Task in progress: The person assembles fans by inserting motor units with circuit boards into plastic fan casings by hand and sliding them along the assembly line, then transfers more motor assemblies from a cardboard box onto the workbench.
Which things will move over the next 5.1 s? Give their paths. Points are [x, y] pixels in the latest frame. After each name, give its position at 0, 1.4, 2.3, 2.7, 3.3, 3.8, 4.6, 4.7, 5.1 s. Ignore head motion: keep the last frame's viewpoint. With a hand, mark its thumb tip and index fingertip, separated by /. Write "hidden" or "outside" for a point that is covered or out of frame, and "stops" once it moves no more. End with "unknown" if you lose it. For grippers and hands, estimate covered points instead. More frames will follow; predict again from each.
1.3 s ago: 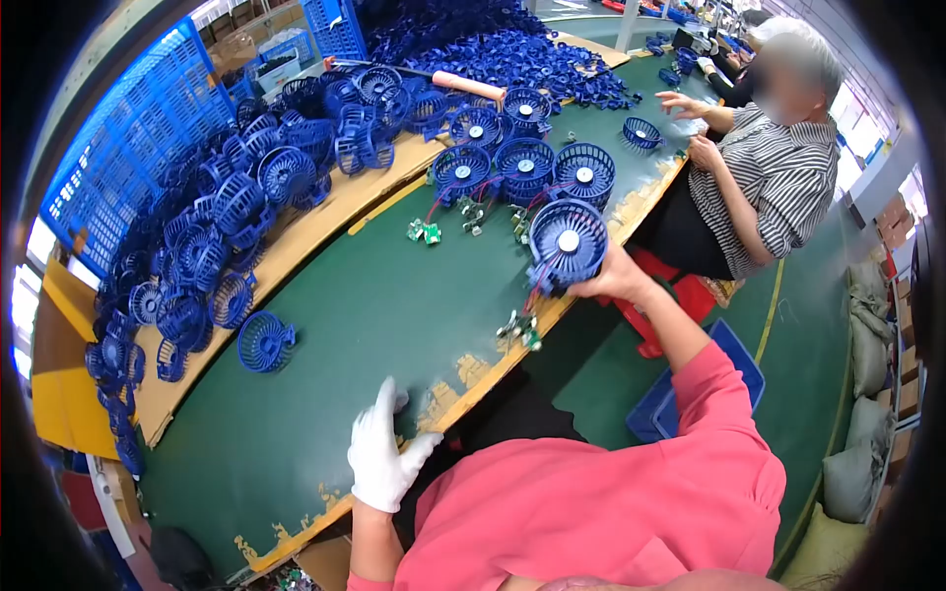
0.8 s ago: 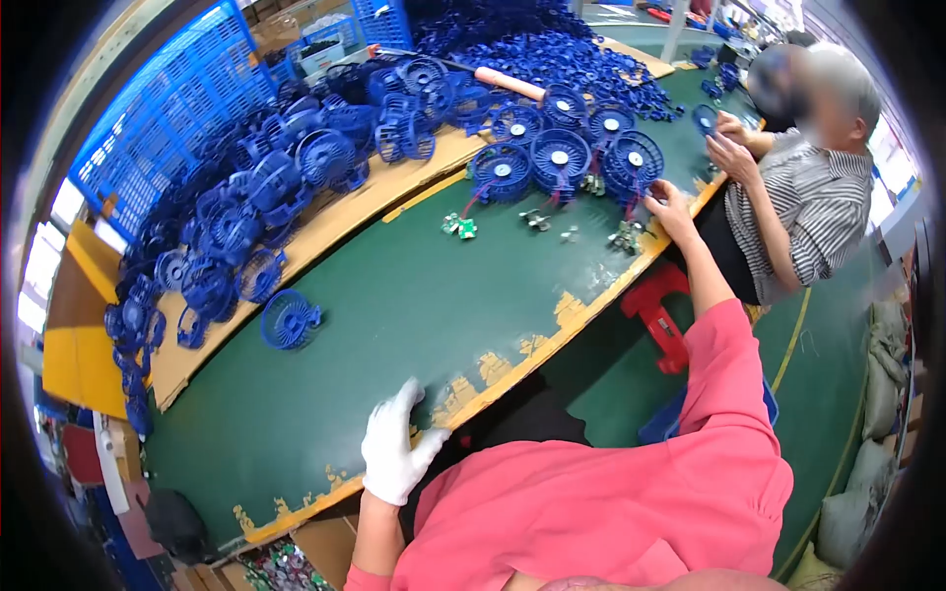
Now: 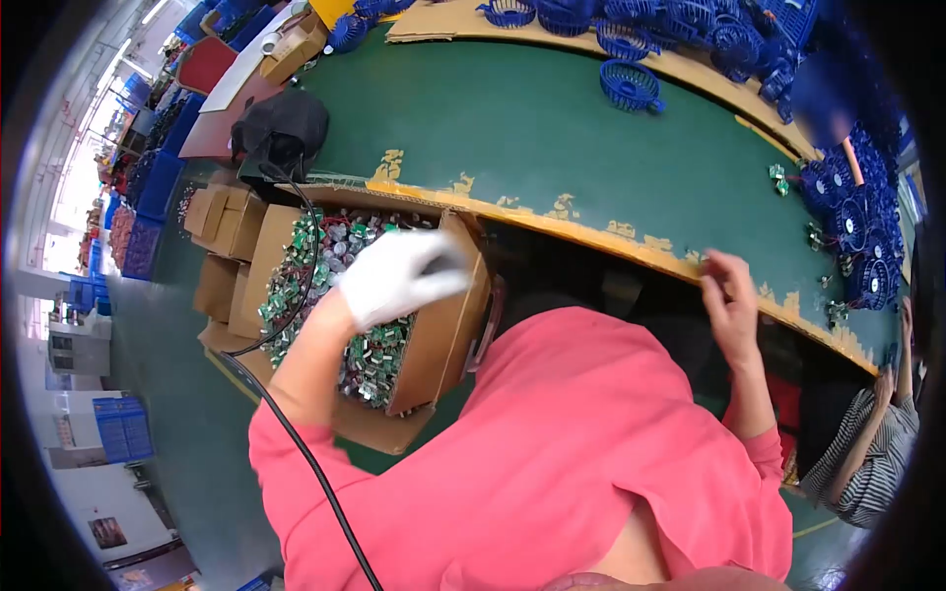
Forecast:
bunch of motors with green circuit boards: [381, 352] [394, 324] [405, 319] [409, 313] [414, 311] [401, 303] [332, 258] [307, 238] outside
left hand: [462, 284]/[456, 262] [402, 411]/[346, 370] [404, 376]/[346, 355] [403, 358]/[353, 350] [393, 331]/[366, 325] [381, 307]/[358, 294] [322, 307]/[312, 269] [285, 279]/[284, 232] outside
right hand: [707, 282]/[708, 257] [437, 308]/[412, 236] [381, 284]/[406, 235] [379, 283]/[408, 236] [373, 270]/[393, 236] [366, 259]/[377, 239] [292, 177]/[313, 199] [270, 140]/[293, 161] outside

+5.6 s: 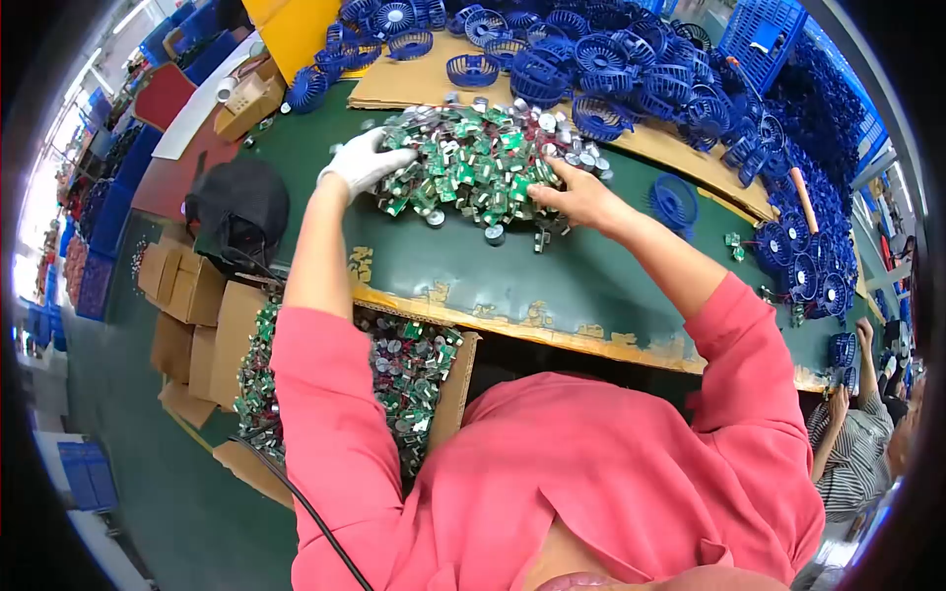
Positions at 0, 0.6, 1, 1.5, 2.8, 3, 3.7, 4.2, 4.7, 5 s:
bunch of motors with green circuit boards: [476, 160] [457, 189] stops
bunch of motors with green circuit boards: [414, 377] [414, 377] [414, 377] [380, 417] [381, 417] [380, 416] [365, 431] [310, 423] [487, 103] [598, 79]
left hand: [410, 154]/[390, 133] [384, 385]/[365, 347] [388, 489]/[345, 460] [378, 443]/[372, 441] [373, 415]/[380, 417] [361, 414]/[381, 408] [393, 456]/[346, 426] [385, 503]/[344, 459] [340, 131]/outside [600, 36]/[617, 54]
right hand: [526, 192]/[543, 152] [539, 200]/[541, 160] [430, 386]/[373, 353] [368, 373]/[376, 362] [373, 392]/[369, 349] [377, 408]/[365, 366] [370, 423]/[363, 387] [347, 396]/[336, 321] outside [637, 93]/[641, 58]

